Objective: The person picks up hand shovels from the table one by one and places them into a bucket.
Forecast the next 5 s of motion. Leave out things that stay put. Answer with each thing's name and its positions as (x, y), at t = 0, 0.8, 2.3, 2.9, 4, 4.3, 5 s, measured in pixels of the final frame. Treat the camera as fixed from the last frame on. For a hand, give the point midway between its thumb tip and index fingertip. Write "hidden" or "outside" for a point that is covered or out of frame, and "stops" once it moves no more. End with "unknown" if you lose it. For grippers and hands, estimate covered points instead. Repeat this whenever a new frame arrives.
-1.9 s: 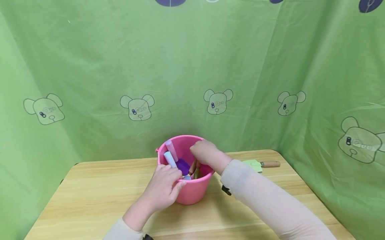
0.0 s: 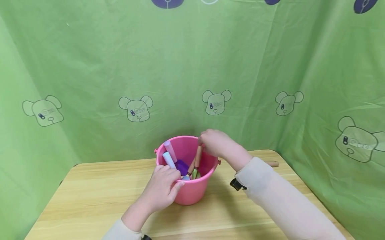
light green trowel with wooden handle: (269, 163) (269, 163) (269, 163) (269, 163) (254, 166) (254, 167) (255, 169)
right hand: (210, 146) (232, 142) (267, 153) (271, 159) (272, 163) (273, 165) (278, 170)

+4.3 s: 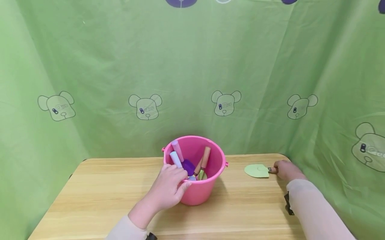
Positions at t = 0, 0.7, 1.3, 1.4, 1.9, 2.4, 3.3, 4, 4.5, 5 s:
light green trowel with wooden handle: (267, 171) (268, 172) (268, 172) (267, 171) (264, 167) (257, 165) (249, 164) (246, 165) (243, 167) (239, 172)
right hand: (282, 169) (287, 175) (288, 175) (287, 174) (282, 167) (274, 162) (260, 160) (257, 160) (255, 161) (251, 162)

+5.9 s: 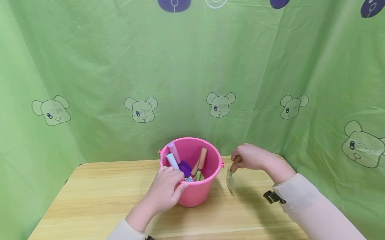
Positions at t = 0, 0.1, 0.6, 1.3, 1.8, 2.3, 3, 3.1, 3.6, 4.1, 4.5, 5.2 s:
light green trowel with wooden handle: (231, 173) (230, 173) (230, 171) (232, 166) (235, 159) (237, 152) (236, 144) (235, 143) (228, 143) (215, 147) (207, 151) (200, 156)
right hand: (245, 165) (245, 164) (243, 162) (246, 156) (250, 149) (252, 143) (255, 134) (254, 134) (247, 134) (234, 138) (225, 141) (216, 147)

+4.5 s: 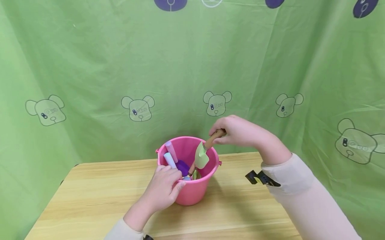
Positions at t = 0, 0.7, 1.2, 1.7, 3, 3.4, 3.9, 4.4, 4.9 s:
light green trowel with wooden handle: (204, 149) (198, 155) (195, 159) (195, 160) (192, 165) (191, 168) (188, 170) stops
right hand: (221, 140) (213, 146) (210, 149) (209, 151) (204, 160) (202, 161) (199, 164) stops

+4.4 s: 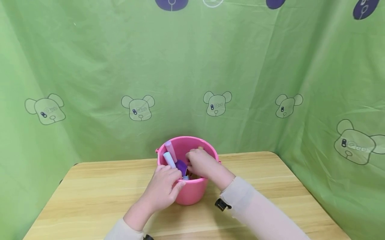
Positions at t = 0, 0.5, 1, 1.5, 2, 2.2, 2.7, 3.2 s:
right hand: (199, 165) (198, 165) (198, 162) (205, 166) (206, 177) (205, 181) (205, 182) unknown

